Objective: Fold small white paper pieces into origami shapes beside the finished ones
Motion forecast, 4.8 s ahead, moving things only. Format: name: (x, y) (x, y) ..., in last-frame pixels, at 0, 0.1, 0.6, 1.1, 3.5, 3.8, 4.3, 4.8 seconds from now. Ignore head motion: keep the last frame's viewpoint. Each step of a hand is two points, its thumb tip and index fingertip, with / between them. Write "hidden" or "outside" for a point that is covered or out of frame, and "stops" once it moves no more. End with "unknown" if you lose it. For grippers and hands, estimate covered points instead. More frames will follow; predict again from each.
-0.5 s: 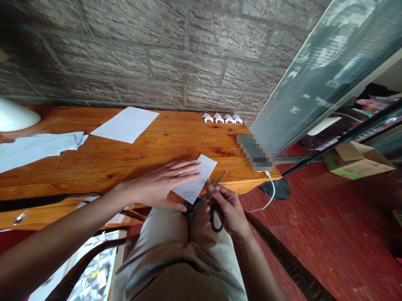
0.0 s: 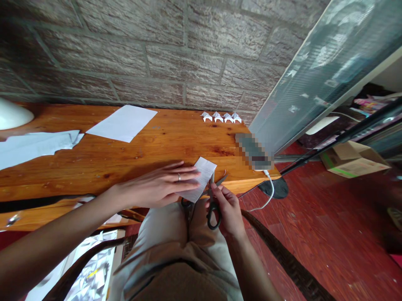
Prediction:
black-handled scissors: (211, 199) (211, 198) (212, 199) (214, 198) (202, 135) stops
folded white paper sheet: (195, 181) (196, 181) (197, 181) (197, 181) (163, 164) (151, 165) (151, 165) (155, 166)
white paper offcut strip: hidden hidden hidden hidden (163, 157) (106, 135) (20, 146) (26, 151)
left hand: (180, 193)/(200, 188) (180, 193)/(200, 188) (183, 194)/(201, 183) (183, 194)/(203, 184) (146, 181)/(161, 171) (79, 148)/(88, 130) (45, 158)/(42, 147) (145, 199)/(153, 168)
right hand: (213, 184)/(216, 195) (213, 183)/(217, 195) (214, 182)/(217, 194) (216, 182)/(217, 192) (215, 152)/(212, 144) (249, 185)/(239, 173) unknown

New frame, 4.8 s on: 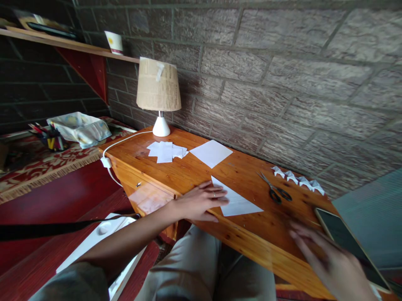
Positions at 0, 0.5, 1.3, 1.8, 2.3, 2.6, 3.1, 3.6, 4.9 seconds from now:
folded white paper sheet: (232, 201) (236, 208) (259, 165) (259, 162) (264, 168) (257, 169) (257, 161) (250, 159) (255, 169)
left hand: (217, 224)/(230, 202) (226, 217)/(237, 196) (257, 167)/(257, 155) (254, 160)/(253, 155) (259, 163)/(258, 160) (253, 156)/(250, 154) (248, 143)/(246, 144) (252, 150)/(245, 142) (263, 158)/(261, 156)

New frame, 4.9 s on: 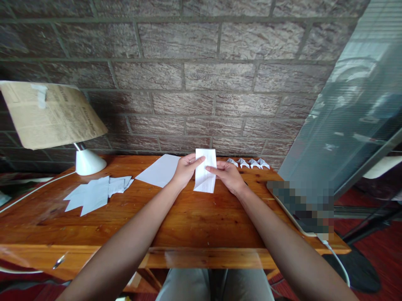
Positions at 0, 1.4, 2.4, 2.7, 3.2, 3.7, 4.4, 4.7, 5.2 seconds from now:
left hand: (205, 158)/(206, 156) (195, 151)/(198, 156) (201, 156)/(201, 157) (202, 158)/(201, 161) (194, 149)/(197, 155) (208, 161)/(210, 163) stops
right hand: (207, 168)/(206, 165) (210, 166)/(209, 164) (210, 167)/(209, 165) (209, 167)/(209, 165) (210, 166)/(210, 165) (210, 165)/(208, 160) stops

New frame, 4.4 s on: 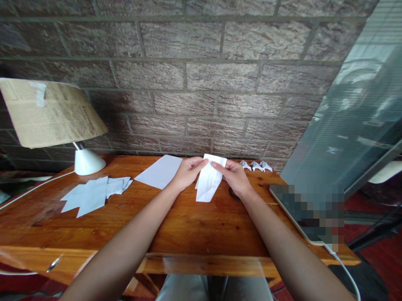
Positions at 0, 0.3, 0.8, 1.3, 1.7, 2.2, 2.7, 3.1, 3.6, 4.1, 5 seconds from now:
folded white paper sheet: (210, 177) (211, 178) (210, 178) (209, 178) (209, 178) (212, 178) (213, 175) (211, 174) (210, 169) (208, 167) (208, 164)
left hand: (209, 160)/(211, 163) (210, 162)/(212, 163) (210, 161)/(211, 163) (210, 161)/(210, 166) (209, 161)/(211, 164) (189, 149)/(194, 152) (212, 166)/(212, 167) (210, 164)/(210, 165) (207, 160)/(207, 163) (205, 158)/(204, 160) (204, 157)/(203, 158)
right hand: (214, 164)/(210, 160) (214, 165)/(210, 161) (214, 166)/(211, 160) (215, 165)/(211, 160) (214, 165)/(211, 160) (215, 164)/(213, 160) (218, 162)/(214, 158) (226, 154)/(218, 157) (211, 168)/(207, 166) (207, 173)/(204, 172) (204, 178)/(202, 171)

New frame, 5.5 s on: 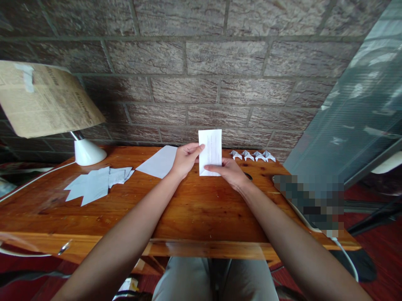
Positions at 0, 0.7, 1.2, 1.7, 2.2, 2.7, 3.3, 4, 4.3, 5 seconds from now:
folded white paper sheet: (210, 152) (207, 150) (212, 147) (218, 145) (215, 146) (211, 150) (207, 148) stops
left hand: (206, 146)/(206, 146) (203, 144)/(202, 145) (207, 149)/(208, 148) (212, 162)/(212, 154) (210, 157)/(211, 152) (210, 153)/(209, 152) (207, 150)/(205, 149) (204, 149)/(202, 147) stops
right hand: (206, 167)/(204, 161) (205, 166)/(204, 164) (209, 162)/(209, 159) (212, 157)/(213, 156) (210, 161)/(210, 159) (217, 152)/(215, 153) (212, 159)/(210, 163) (211, 162)/(209, 166) stops

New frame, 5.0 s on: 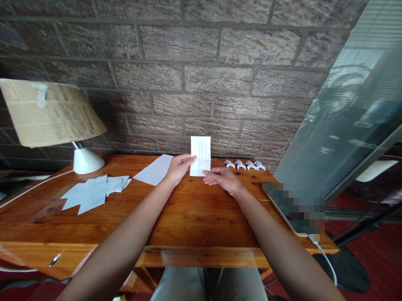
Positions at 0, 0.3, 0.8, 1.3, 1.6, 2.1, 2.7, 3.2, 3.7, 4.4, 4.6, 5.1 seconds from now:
folded white paper sheet: (200, 156) (200, 156) (200, 156) (200, 157) (207, 165) (211, 169) (210, 170) (209, 167) (208, 164) (210, 159) (211, 158) (207, 155)
left hand: (198, 157)/(198, 156) (198, 157)/(198, 156) (197, 157)/(197, 156) (198, 157)/(198, 157) (205, 163)/(205, 163) (208, 167)/(209, 167) (208, 168)/(209, 168) (207, 164)/(208, 164) (205, 162)/(206, 162) (205, 167)/(206, 167) (206, 166)/(206, 167) (204, 163)/(204, 164)
right hand: (203, 172)/(205, 176) (203, 172)/(204, 177) (203, 172)/(203, 177) (204, 175)/(203, 174) (218, 158)/(217, 157) (221, 157)/(220, 158) (226, 154)/(224, 155) (215, 161)/(212, 160) (209, 169)/(206, 169) (209, 168)/(207, 168) (210, 166)/(208, 169) (207, 169)/(205, 173)

